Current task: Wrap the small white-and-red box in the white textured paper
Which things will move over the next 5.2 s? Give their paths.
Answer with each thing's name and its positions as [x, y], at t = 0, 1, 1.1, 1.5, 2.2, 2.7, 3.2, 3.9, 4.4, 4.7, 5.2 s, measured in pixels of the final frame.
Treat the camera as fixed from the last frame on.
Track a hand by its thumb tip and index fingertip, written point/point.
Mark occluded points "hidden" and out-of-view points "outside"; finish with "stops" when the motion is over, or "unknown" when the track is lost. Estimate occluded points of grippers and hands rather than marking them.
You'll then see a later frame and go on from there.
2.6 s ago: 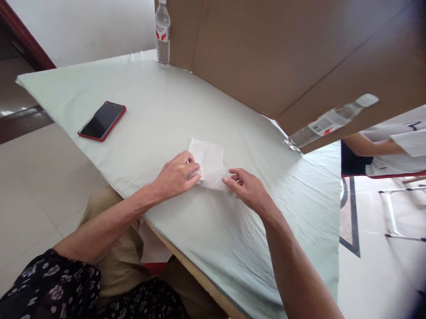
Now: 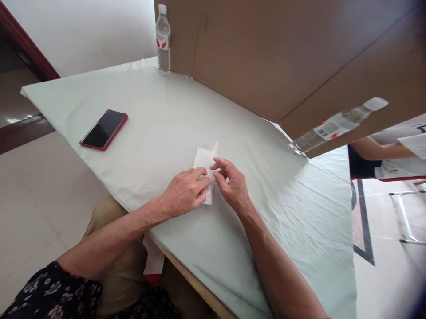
white textured wrapping paper: [205, 168] [205, 170] [205, 169] [206, 168] [202, 185] [200, 193] [200, 189] [201, 184] stops
left hand: [201, 186]/[208, 185] [200, 187]/[208, 184] [200, 187]/[208, 184] [199, 187]/[209, 183] [197, 184]/[196, 167] [192, 188]/[194, 187] [197, 191]/[195, 185] [200, 190]/[202, 167] [201, 189]/[203, 163] [202, 188]/[202, 163] [201, 181]/[198, 161]
right hand: [216, 172]/[212, 159] [206, 164]/[208, 166] [204, 163]/[205, 163] [205, 155]/[203, 157] [205, 184]/[196, 181] [198, 204]/[197, 184] [204, 184]/[199, 184] [206, 187]/[204, 178] [205, 183]/[200, 171] [212, 182]/[213, 166] [200, 187]/[209, 166]

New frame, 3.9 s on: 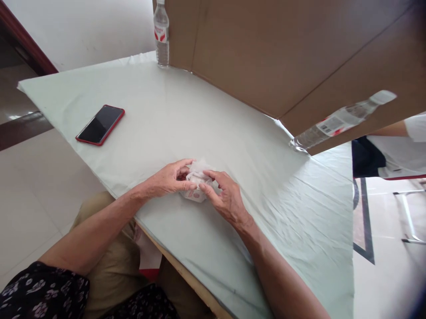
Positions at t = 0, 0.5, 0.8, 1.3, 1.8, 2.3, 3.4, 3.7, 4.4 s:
small white-and-red box: [196, 190] [196, 189] [198, 188] [196, 188] [198, 188] [198, 185] [190, 183] [196, 181] [192, 177]
left hand: [197, 186]/[200, 163] [197, 185]/[200, 159] [198, 184]/[200, 159] [198, 177]/[196, 157] [196, 183]/[197, 156] [196, 179]/[197, 156] [195, 175]/[198, 158] [192, 176]/[196, 158] [185, 177]/[191, 154]
right hand: [202, 183]/[201, 174] [202, 179]/[198, 167] [209, 178]/[211, 162] [197, 183]/[207, 163] [208, 159]/[208, 152] [205, 165]/[205, 158] [201, 182]/[191, 179] [199, 192]/[203, 158] [190, 195]/[196, 161]

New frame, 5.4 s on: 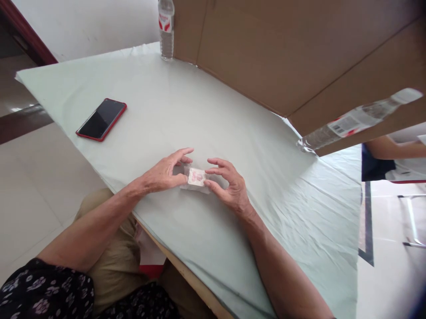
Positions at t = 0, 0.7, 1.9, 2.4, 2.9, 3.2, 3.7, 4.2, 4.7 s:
white textured wrapping paper: [196, 179] [196, 178] [202, 173] [208, 171] [208, 167] [206, 158] [207, 161] [200, 168] [199, 175]
small white-and-red box: [196, 177] [197, 177] [196, 189] [203, 173] [203, 173] [203, 173] [203, 173] [203, 173] [213, 172]
left hand: [188, 178]/[192, 150] [191, 186]/[202, 154] [197, 173]/[202, 160] [191, 163]/[195, 155] [188, 164]/[185, 163] [169, 151]/[173, 146] [188, 166]/[198, 156] [187, 175]/[192, 166] [190, 194]/[196, 160]
right hand: [206, 180]/[205, 173] [205, 172]/[200, 175] [224, 139]/[218, 137] [217, 165]/[227, 180] [225, 161]/[224, 169] [233, 158]/[231, 161] [218, 169]/[215, 159] [199, 224]/[194, 221] [215, 177]/[213, 161]

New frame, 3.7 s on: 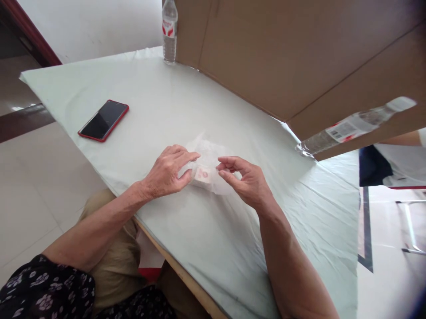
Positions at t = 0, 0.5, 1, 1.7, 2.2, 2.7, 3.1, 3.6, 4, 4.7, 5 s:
white textured wrapping paper: [207, 163] [200, 170] [199, 177] [198, 172] [198, 173] [199, 174] [199, 174] [195, 179] stops
small white-and-red box: [204, 175] [204, 175] [213, 174] [264, 185] [264, 185] [264, 185] [256, 178] [201, 181] stops
left hand: [188, 168]/[199, 159] [187, 177]/[192, 168] [189, 196]/[196, 162] [188, 193]/[193, 157] [187, 195]/[193, 161] [183, 199]/[191, 163] [184, 198]/[191, 162] [186, 203]/[195, 165] stops
right hand: [218, 171]/[215, 162] [198, 226]/[193, 223] [215, 180]/[213, 163] [199, 202]/[203, 165] [201, 208]/[206, 169] [229, 198]/[227, 174] [250, 179]/[254, 169] [205, 184]/[203, 167] [202, 185]/[203, 168] stops

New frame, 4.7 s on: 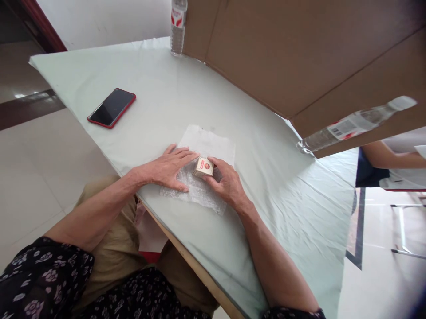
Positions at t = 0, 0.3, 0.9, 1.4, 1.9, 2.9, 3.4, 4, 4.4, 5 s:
white textured wrapping paper: [198, 169] [198, 169] [204, 158] [206, 152] [207, 154] [208, 161] [206, 161] [201, 155] [200, 153] [204, 154]
left hand: [189, 190]/[200, 157] [189, 190]/[200, 157] [191, 191]/[203, 164] [206, 164]/[202, 167] [204, 166]/[200, 167] [199, 167]/[198, 166] [200, 168]/[198, 167] [179, 160]/[183, 151] [180, 170]/[169, 155] [187, 168]/[181, 164]
right hand: [205, 175]/[205, 158] [205, 175]/[206, 157] [204, 188]/[202, 196] [210, 165]/[213, 170] [209, 166]/[209, 170] [209, 172]/[215, 178] [217, 168]/[217, 168] [198, 177]/[193, 170] [195, 174]/[192, 170] [195, 173]/[191, 171]

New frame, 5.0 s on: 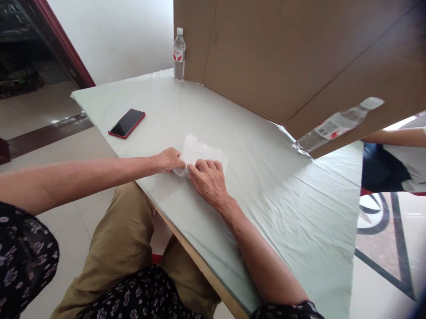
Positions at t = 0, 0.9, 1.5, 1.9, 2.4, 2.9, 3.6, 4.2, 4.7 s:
white textured wrapping paper: [200, 155] [207, 161] [210, 168] [207, 165] [201, 159] stops
left hand: [186, 168]/[181, 164] [189, 174]/[196, 177] [194, 178]/[198, 175] [195, 178]/[200, 176] [197, 178]/[200, 175] [202, 172]/[199, 169] [197, 175]/[208, 171] [198, 175]/[205, 176] [198, 175]/[206, 174]
right hand: [193, 172]/[190, 170] [208, 174]/[207, 175] [213, 175]/[229, 167] [210, 172]/[224, 157] [200, 174]/[207, 158] [200, 182]/[200, 159] [206, 166]/[203, 153] [206, 160]/[211, 154] [202, 153]/[204, 156]

